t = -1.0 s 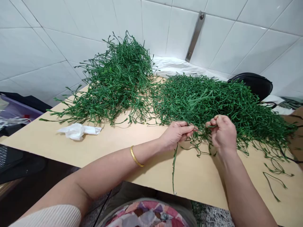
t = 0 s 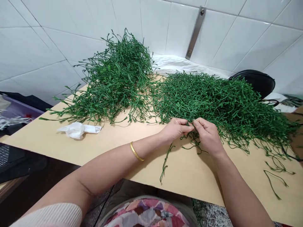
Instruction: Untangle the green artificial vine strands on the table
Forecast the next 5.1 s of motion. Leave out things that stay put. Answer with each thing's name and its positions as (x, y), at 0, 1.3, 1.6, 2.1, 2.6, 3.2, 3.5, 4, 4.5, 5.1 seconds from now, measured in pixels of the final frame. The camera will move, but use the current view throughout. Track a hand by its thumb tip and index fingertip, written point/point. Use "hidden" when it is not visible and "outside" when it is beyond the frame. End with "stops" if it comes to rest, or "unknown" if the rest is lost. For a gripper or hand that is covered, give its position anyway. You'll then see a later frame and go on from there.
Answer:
left hand: (196, 128)/(189, 132) (197, 131)/(189, 134) (200, 137)/(195, 139) (190, 121)/(188, 123) (190, 121)/(187, 127) (188, 120)/(181, 120) (186, 121)/(183, 121) (187, 121)/(184, 121) (186, 118)/(182, 118) (184, 118)/(181, 117)
right hand: (193, 121)/(195, 131) (192, 125)/(198, 134) (199, 129)/(201, 139) (210, 115)/(209, 118) (191, 124)/(189, 123) (193, 124)/(193, 125) (188, 127)/(186, 124) (187, 129)/(190, 132) (185, 131)/(189, 128) (186, 126)/(185, 131)

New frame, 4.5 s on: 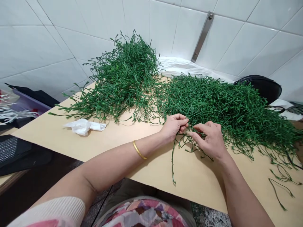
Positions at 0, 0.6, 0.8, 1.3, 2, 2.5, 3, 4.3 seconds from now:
left hand: (190, 120)/(186, 120) (188, 120)/(186, 119) (189, 119)/(186, 118) (192, 122)/(188, 122) (194, 121)/(192, 122) (195, 123)/(191, 123) (193, 121)/(190, 122) (194, 122)/(184, 123)
right hand: (188, 133)/(192, 131) (191, 129)/(188, 133) (191, 128)/(188, 130) (191, 133)/(191, 140) (197, 126)/(193, 123) (199, 125)/(196, 122) (195, 127)/(193, 121) (193, 126)/(194, 124)

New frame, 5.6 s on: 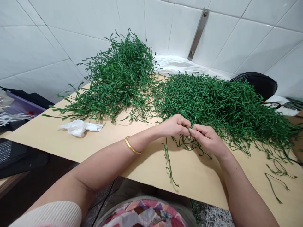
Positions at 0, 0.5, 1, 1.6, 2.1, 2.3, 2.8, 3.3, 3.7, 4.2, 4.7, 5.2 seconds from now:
green artificial vine strand bunch: (167, 151) (166, 147) (168, 148) (170, 150) (172, 148) (170, 145) (168, 147) (167, 151) (167, 149) (166, 149) (162, 150) (169, 149)
left hand: (191, 134)/(182, 134) (195, 130)/(193, 130) (192, 122)/(185, 123) (199, 127)/(188, 129) (194, 119)/(191, 123) (188, 111)/(189, 117) (193, 121)/(190, 127) (197, 127)/(194, 133) (193, 128)/(191, 125) (190, 123)/(191, 124) (190, 125)/(188, 128) (186, 118)/(186, 120)
right hand: (191, 131)/(197, 139) (225, 123)/(225, 136) (194, 127)/(190, 120) (195, 128)/(197, 133) (222, 128)/(226, 138) (194, 134)/(196, 135) (200, 123)/(195, 121) (195, 124)/(194, 125) (199, 122)/(198, 126) (194, 126)/(189, 129) (196, 127)/(187, 119) (201, 122)/(196, 122)

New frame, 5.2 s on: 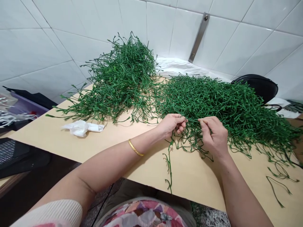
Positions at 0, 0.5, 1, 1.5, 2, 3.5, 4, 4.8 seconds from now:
green artificial vine strand bunch: (169, 150) (168, 152) (165, 152) (167, 153) (168, 151) (175, 157) (171, 156) (168, 156)
left hand: (186, 119)/(186, 122) (191, 125)/(187, 127) (191, 133)/(186, 135) (191, 133)/(187, 136) (191, 122)/(187, 125) (191, 122)/(187, 123) (187, 115)/(185, 119) (194, 123)/(191, 127)
right hand: (202, 123)/(197, 123) (194, 126)/(190, 122) (192, 129)/(193, 136) (193, 129)/(195, 138) (199, 122)/(199, 122) (188, 128)/(190, 135) (188, 134)/(193, 143) (195, 126)/(193, 120)

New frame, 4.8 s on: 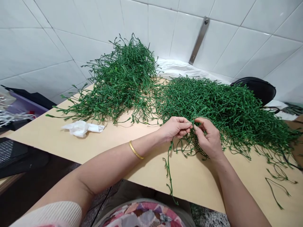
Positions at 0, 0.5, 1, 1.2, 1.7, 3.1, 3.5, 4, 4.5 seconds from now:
left hand: (195, 125)/(191, 128) (192, 121)/(187, 125) (189, 120)/(186, 122) (190, 121)/(186, 122) (191, 123)/(188, 123) (193, 126)/(190, 128) (199, 130)/(197, 132) (191, 121)/(190, 122) (194, 124)/(192, 127)
right hand: (196, 128)/(193, 121) (191, 129)/(190, 134) (197, 126)/(192, 126) (196, 127)/(191, 123) (194, 127)/(191, 127) (193, 126)/(194, 133) (207, 127)/(210, 137) (198, 126)/(197, 124) (195, 127)/(191, 122)

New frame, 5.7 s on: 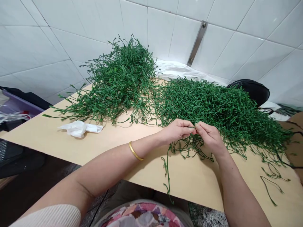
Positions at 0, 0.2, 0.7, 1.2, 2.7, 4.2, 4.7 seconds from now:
green artificial vine strand bunch: (168, 158) (166, 158) (167, 154) (166, 150) (159, 145) (153, 158) (152, 159)
left hand: (197, 130)/(195, 134) (195, 125)/(194, 128) (186, 119)/(189, 119) (184, 112)/(186, 112) (179, 107)/(184, 105) (191, 124)/(192, 126) (192, 128)/(189, 130)
right hand: (196, 126)/(196, 136) (215, 122)/(212, 134) (207, 121)/(206, 116) (183, 183)/(179, 167) (186, 125)/(184, 120) (192, 125)/(187, 121) (191, 123)/(189, 128)

